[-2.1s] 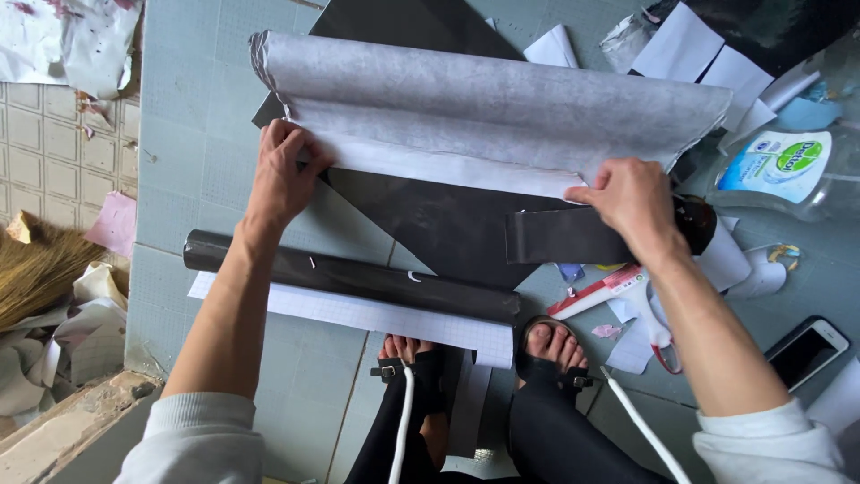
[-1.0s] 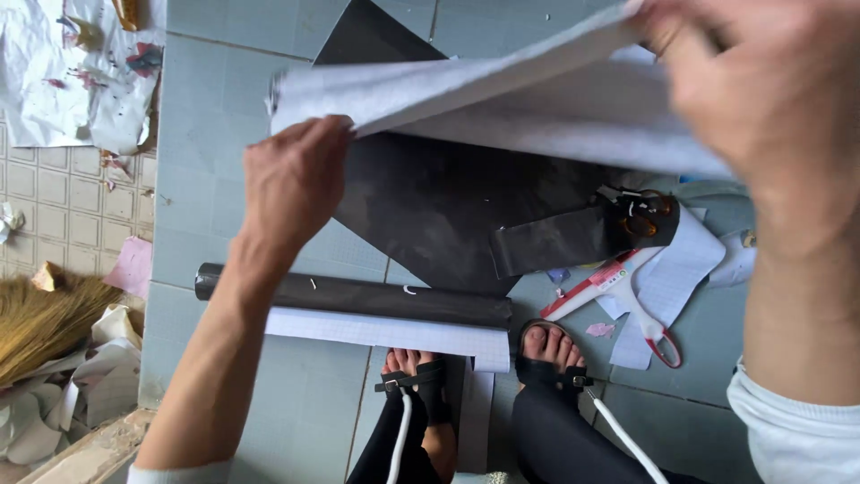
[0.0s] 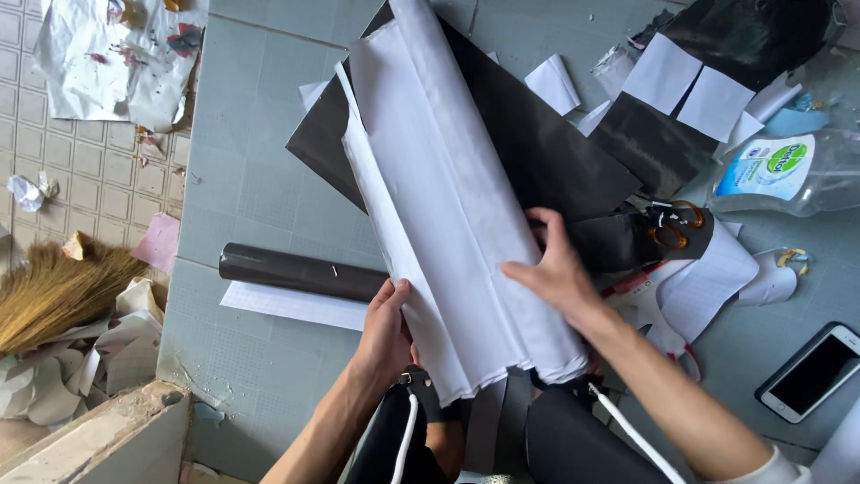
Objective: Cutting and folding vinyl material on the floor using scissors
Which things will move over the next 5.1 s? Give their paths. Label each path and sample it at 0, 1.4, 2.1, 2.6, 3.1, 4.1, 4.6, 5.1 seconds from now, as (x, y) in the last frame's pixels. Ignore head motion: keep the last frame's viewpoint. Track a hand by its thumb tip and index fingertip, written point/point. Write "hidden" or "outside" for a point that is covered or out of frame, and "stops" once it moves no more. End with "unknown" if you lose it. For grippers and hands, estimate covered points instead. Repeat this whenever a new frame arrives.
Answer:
white-backed vinyl roll: (450, 215) (416, 153) (422, 146) (425, 149) (424, 151) (427, 152) (426, 155) (420, 157)
orange-handled scissors: (668, 219) (655, 218) (638, 343) (537, 341) (532, 328) stops
left hand: (402, 282)/(414, 282) (429, 246)/(438, 242) (414, 224)/(427, 219) (417, 223)/(426, 223) (420, 221)/(428, 223) (424, 221)/(431, 226) (425, 222)/(432, 227) (450, 246)/(434, 235)
right hand: (506, 271)/(531, 214) (661, 238)/(674, 220) (635, 379)/(605, 346) (524, 358)/(537, 362) (525, 347)/(544, 362) (519, 343)/(539, 364) (519, 348)/(546, 364) (518, 344)/(548, 361)

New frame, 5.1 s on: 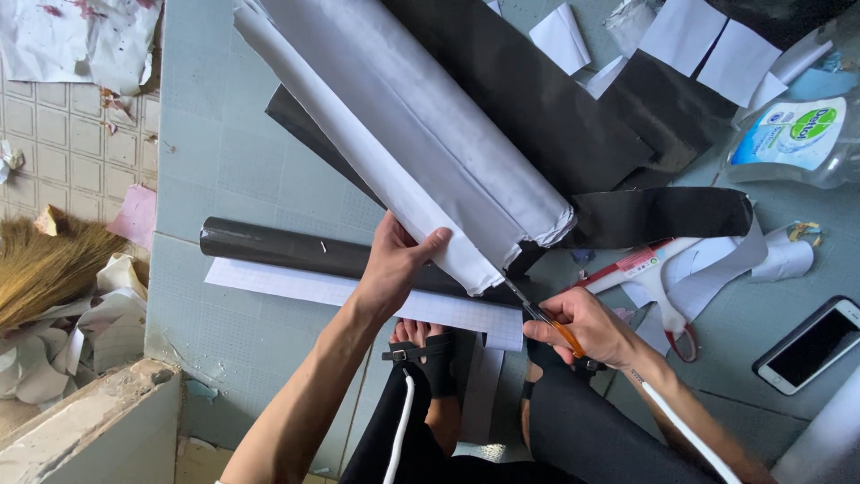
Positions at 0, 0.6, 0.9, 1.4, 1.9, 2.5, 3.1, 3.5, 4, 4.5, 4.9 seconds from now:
white-backed vinyl roll: (417, 130) (423, 138) (423, 139) (422, 142) (417, 143) (428, 153) (422, 150) (426, 150) (428, 151) (433, 159) (431, 157)
orange-handled scissors: (537, 313) (530, 307) (531, 304) (528, 305) (530, 306) (527, 305) (532, 303) (529, 303) (547, 306) (544, 277) (544, 287)
left hand: (451, 228)/(434, 217) (456, 235)/(436, 225) (462, 242)/(439, 230) (461, 245)/(439, 233) (446, 223)/(434, 212) (425, 212)/(415, 204) (423, 209)/(415, 201) (417, 207)/(416, 204) (401, 204)/(415, 205) (410, 211)/(423, 216) (412, 209)/(425, 213)
right hand: (522, 329)/(553, 346) (515, 324)/(546, 341) (510, 317)/(539, 336) (506, 318)/(539, 335) (502, 315)/(538, 327) (498, 315)/(528, 329) (499, 310)/(534, 323) (495, 306)/(533, 321) (530, 323)/(559, 338) (525, 305)/(570, 325) (516, 302)/(549, 324)

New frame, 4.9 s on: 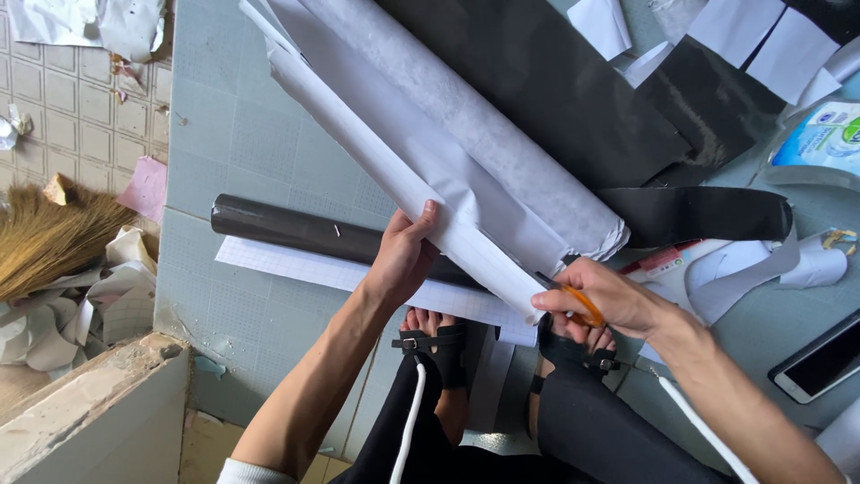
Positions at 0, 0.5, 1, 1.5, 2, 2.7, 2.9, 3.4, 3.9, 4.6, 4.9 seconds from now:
orange-handled scissors: (562, 289) (541, 287) (537, 287) (515, 290) (513, 289) (516, 287) (519, 286) (529, 282) (530, 271) (529, 272) (523, 279)
left hand: (427, 201)/(440, 205) (435, 208)/(447, 214) (437, 210)/(447, 213) (422, 215)/(427, 222) (419, 217)/(426, 219) (431, 209)/(429, 211) (428, 199)/(423, 199) (433, 202)/(432, 206) (423, 193)/(434, 203) (424, 194)/(432, 202) (421, 203)/(426, 214)
right hand: (532, 303)/(565, 328) (507, 302)/(555, 321) (504, 302)/(548, 322) (487, 295)/(522, 314) (480, 293)/(513, 314) (488, 293)/(527, 308) (492, 292)/(532, 308) (500, 292)/(539, 306) (513, 290)/(552, 301) (511, 290)/(551, 301) (503, 292)/(543, 305)

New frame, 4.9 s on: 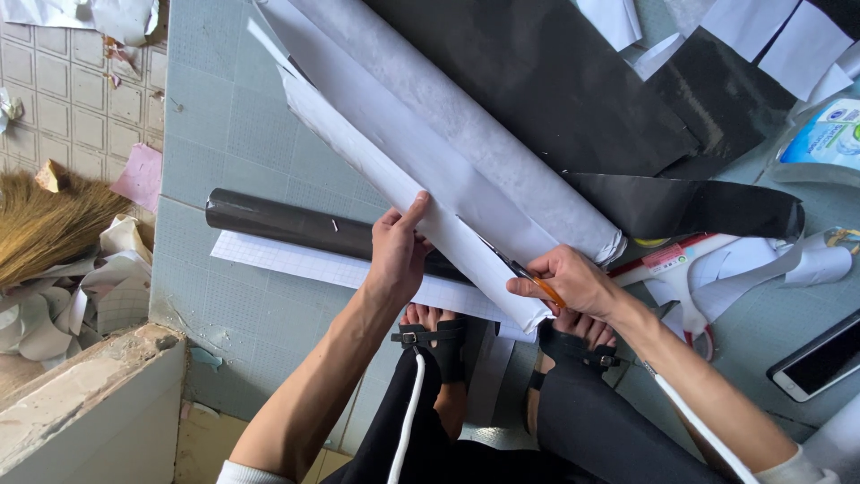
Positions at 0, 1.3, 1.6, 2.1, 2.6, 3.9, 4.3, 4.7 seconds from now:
orange-handled scissors: (525, 276) (521, 264) (521, 258) (520, 257) (520, 255) (516, 266) stops
left hand: (423, 197)/(428, 207) (439, 203)/(437, 214) (439, 202)/(439, 213) (446, 203)/(445, 215) (451, 205)/(450, 215) (400, 167)/(400, 167) (406, 165)/(407, 165) (413, 167)/(413, 167)
right hand: (505, 288)/(545, 302) (507, 282)/(546, 293) (505, 280)/(545, 292) (506, 278)/(547, 287) (503, 275)/(547, 285) (503, 281)/(542, 289) (494, 281)/(531, 293) (492, 279)/(530, 295)

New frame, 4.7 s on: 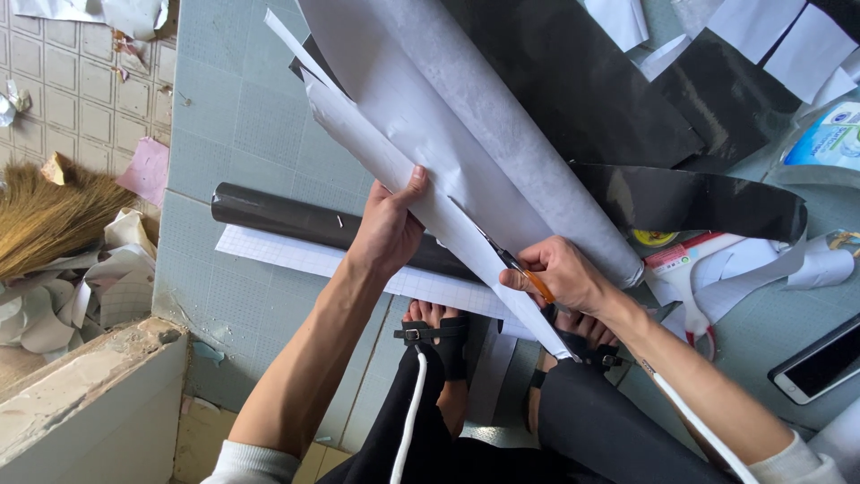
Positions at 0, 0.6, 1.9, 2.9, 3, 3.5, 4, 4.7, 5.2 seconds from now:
white-backed vinyl roll: (466, 141) (468, 141) (484, 137) (497, 134) (497, 134) (497, 134) (503, 132) stops
orange-handled scissors: (513, 263) (513, 263) (519, 251) (522, 239) (522, 239) (521, 239) (523, 230) (527, 233) (532, 235)
left hand: (419, 166)/(419, 167) (420, 165)/(421, 168) (413, 153)/(432, 168) (435, 158)/(451, 173) (435, 157)/(450, 171) (434, 160)/(449, 176) (445, 160)/(459, 172) (412, 127)/(443, 152) (415, 122)/(453, 150)
right hand: (495, 280)/(532, 296) (498, 278)/(535, 295) (497, 265)/(536, 280) (505, 258)/(545, 272) (505, 257)/(546, 271) (505, 257)/(547, 272) (505, 249)/(548, 265) (506, 252)/(548, 268) (512, 250)/(552, 265)

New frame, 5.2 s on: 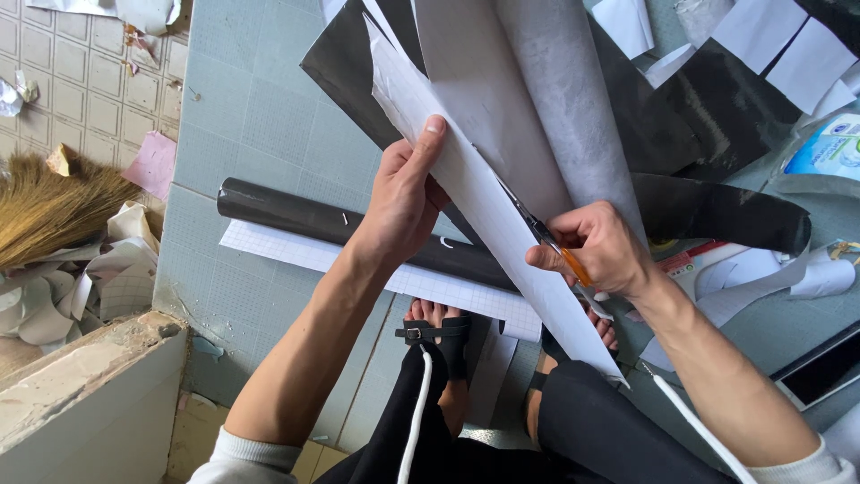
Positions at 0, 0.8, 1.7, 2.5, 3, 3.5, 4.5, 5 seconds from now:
white-backed vinyl roll: (521, 128) (527, 127) (538, 127) (529, 127) (531, 127) (527, 127) (541, 127) (544, 128)
left hand: (434, 116)/(469, 146) (441, 121)/(472, 152) (467, 136)/(495, 163) (414, 99)/(442, 118) (412, 99)/(431, 122) (414, 102)/(426, 126) (419, 106)/(452, 135) (427, 109)/(463, 124)
right hand: (523, 249)/(562, 264) (520, 249)/(569, 264) (529, 240)/(573, 258) (517, 265)/(566, 275) (517, 267)/(568, 278) (515, 266)/(562, 281) (511, 261)/(563, 276) (507, 259)/(563, 273)

